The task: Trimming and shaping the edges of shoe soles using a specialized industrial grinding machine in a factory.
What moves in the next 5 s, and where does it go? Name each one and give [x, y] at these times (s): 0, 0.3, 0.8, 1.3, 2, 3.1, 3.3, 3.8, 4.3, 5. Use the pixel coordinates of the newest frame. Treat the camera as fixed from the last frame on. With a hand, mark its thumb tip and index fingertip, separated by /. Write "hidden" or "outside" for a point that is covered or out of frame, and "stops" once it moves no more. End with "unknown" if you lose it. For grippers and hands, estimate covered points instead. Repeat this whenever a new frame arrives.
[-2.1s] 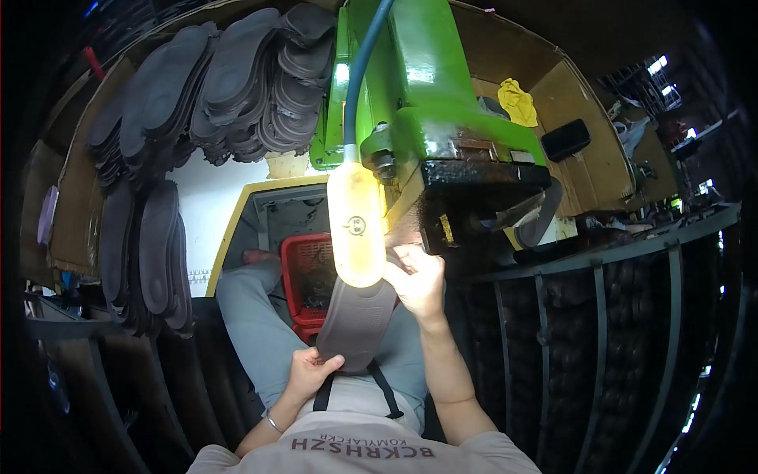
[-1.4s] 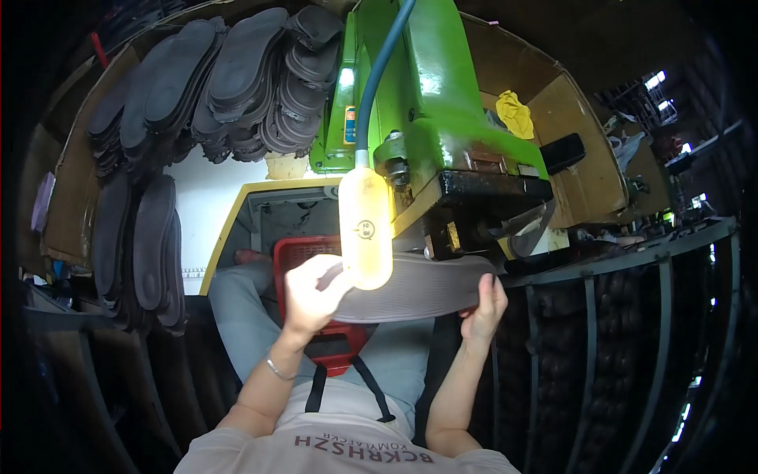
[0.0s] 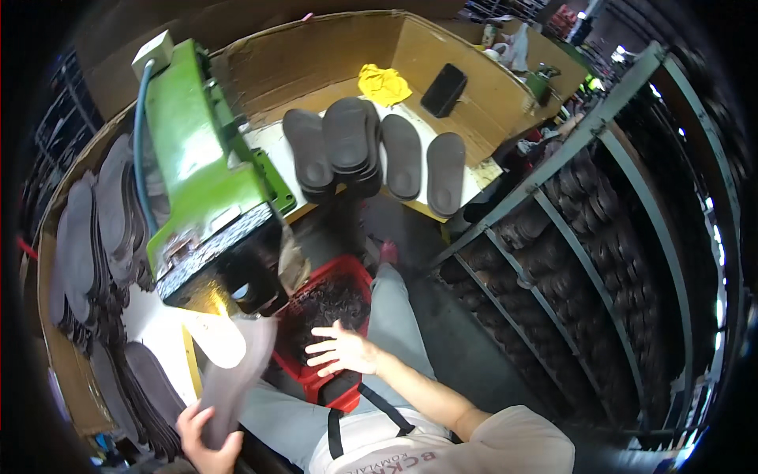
dark grey shoe sole: [235, 377] [356, 365] [353, 344] [353, 350] [333, 322] [318, 371] [334, 365] [363, 313] [281, 344] [323, 364]
left hand: [238, 438]/[208, 411] [333, 404]/[317, 370] [338, 325]/[333, 318] [322, 340]/[308, 325] [290, 351]/[278, 329] [286, 332]/[284, 316] [291, 340]/[287, 327] [301, 327]/[292, 315] [231, 359]/[226, 338] [342, 409]/[336, 400]
right hand: [337, 320]/[312, 335] [436, 314]/[405, 322] [381, 389]/[376, 367] [408, 386]/[401, 362] [408, 268]/[405, 232] [342, 381]/[339, 356] [393, 405]/[384, 390] [442, 252]/[437, 247] [364, 268]/[355, 265] [306, 318]/[303, 295]

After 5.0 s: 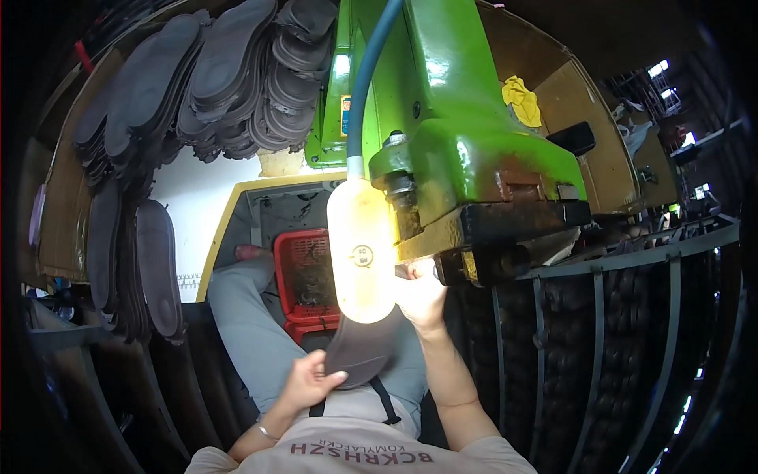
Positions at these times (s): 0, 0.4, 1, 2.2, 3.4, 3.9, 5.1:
dark grey shoe sole: [370, 328] [424, 311] [547, 219] [544, 203] hidden hidden hidden
dark grey shoe sole: [156, 268] [156, 268] [154, 261] [166, 256] [390, 328] [422, 296] [366, 330]
left hand: [345, 374]/[342, 362] [295, 336]/[285, 313] [158, 304]/[141, 293] [187, 307]/[161, 292] [379, 303]/[380, 291] [382, 303]/[382, 292] [378, 289]/[380, 270]
right hand: [380, 276]/[393, 254] [474, 266]/[492, 248] [559, 264]/[560, 260] [469, 123]/[491, 126] [398, 387]/[396, 356] [507, 273]/[507, 254] [398, 281]/[418, 250]

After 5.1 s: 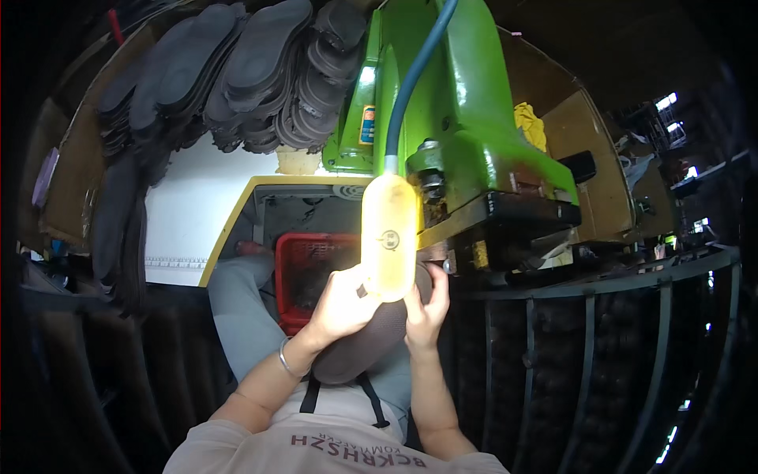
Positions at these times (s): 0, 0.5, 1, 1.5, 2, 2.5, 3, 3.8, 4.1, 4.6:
dark grey shoe sole: [371, 326] [418, 323] [411, 304] [420, 325] [406, 301] [344, 306] [363, 322] [432, 307] [393, 306] [382, 326]
left hand: [384, 289]/[387, 272] [374, 299]/[376, 277] [376, 296]/[369, 276] [391, 296]/[390, 288] [351, 296]/[351, 274] [265, 303]/[266, 292] [334, 361]/[341, 353] [388, 281]/[381, 275] [320, 279]/[311, 270] [395, 317]/[391, 294]
right hand: [403, 285]/[424, 258] [455, 376]/[454, 357] [460, 320]/[466, 300] [442, 369]/[439, 353] [483, 286]/[492, 265] [408, 285]/[419, 257] [385, 277]/[400, 256] [476, 351]/[464, 339] [469, 335]/[458, 322] [394, 306]/[408, 291]

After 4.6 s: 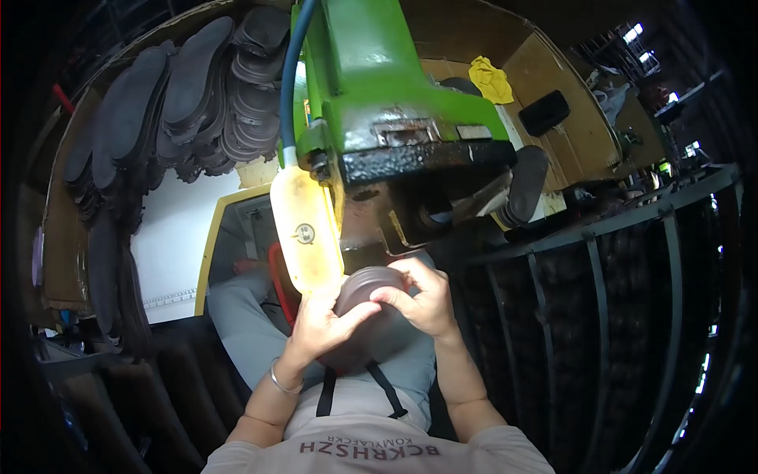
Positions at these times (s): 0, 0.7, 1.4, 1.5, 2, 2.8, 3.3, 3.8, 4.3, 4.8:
dark grey shoe sole: [365, 318] [365, 315] [362, 321] [400, 299] [498, 146] hidden hidden hidden hidden hidden
dark grey shoe sole: [104, 278] [104, 278] [104, 278] [104, 278] [104, 273] [306, 303] [375, 311] [409, 278] [301, 277] [315, 313]
left hand: [376, 305]/[367, 282] [345, 284]/[342, 268] [335, 291]/[341, 281] [299, 298]/[294, 272] [125, 295]/[101, 295] [292, 314]/[268, 251] [380, 280]/[376, 275] [365, 288]/[365, 273] [260, 285]/[262, 265] [323, 348]/[323, 321]
right hand: [373, 294]/[384, 276] [370, 277]/[382, 264] [366, 291]/[369, 255] [432, 259]/[441, 230] [486, 172]/[508, 171] [394, 316]/[405, 277] [378, 376]/[376, 344] [495, 256]/[501, 239] [422, 254]/[424, 230] [360, 266]/[368, 243]

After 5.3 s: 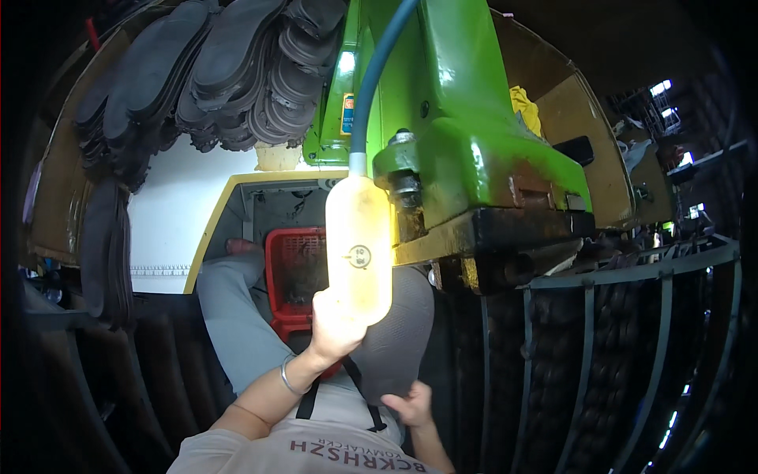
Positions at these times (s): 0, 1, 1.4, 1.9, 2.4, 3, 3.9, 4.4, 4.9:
dark grey shoe sole: [394, 334] [316, 301] [342, 330] [411, 334] [531, 186] hidden hidden hidden hidden
dark grey shoe sole: [104, 249] [104, 249] [104, 249] [104, 249] [101, 234] [373, 320] [413, 299] [333, 317] [369, 322]
left hand: [370, 301]/[371, 288] [253, 299]/[253, 279] [323, 368]/[318, 357] [322, 352]/[316, 321] [100, 272]/[82, 264] [345, 325]/[337, 287] [363, 301]/[367, 284] [265, 330]/[269, 312] [369, 283]/[370, 271]
right hand: [384, 398]/[385, 378] [402, 283]/[415, 250] [373, 280]/[392, 265] [444, 293]/[465, 273] [519, 216]/[526, 225] [388, 355]/[389, 328] [482, 293]/[492, 272] [405, 292]/[422, 259] [388, 293]/[403, 273]

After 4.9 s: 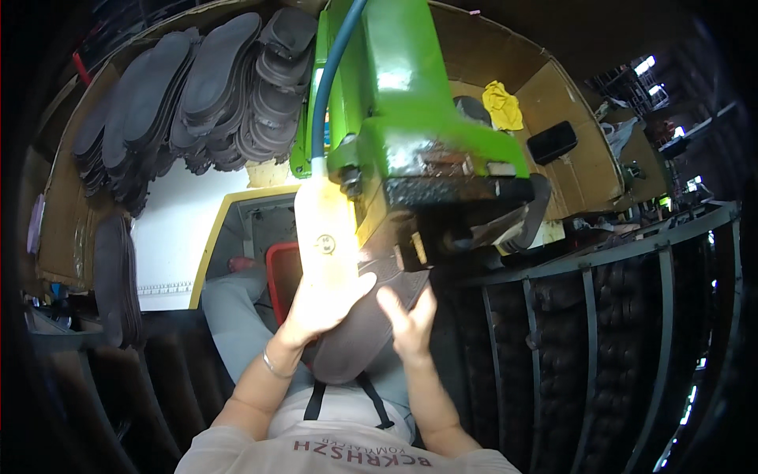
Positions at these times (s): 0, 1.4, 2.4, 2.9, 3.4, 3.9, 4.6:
dark grey shoe sole: [367, 320] [390, 291] [352, 325] [380, 322] [368, 326] [370, 337] [354, 343]
left hand: [363, 282]/[363, 271] [329, 290]/[327, 271] [330, 365]/[323, 356] [373, 301]/[373, 281] [359, 285]/[367, 270] [351, 298]/[353, 290] [344, 295]/[341, 301]
right hand: [382, 290]/[396, 270] [467, 246]/[468, 228] [371, 278]/[392, 259] [392, 362]/[384, 354] [351, 388]/[343, 379] [369, 405]/[360, 389] [353, 415]/[339, 397]

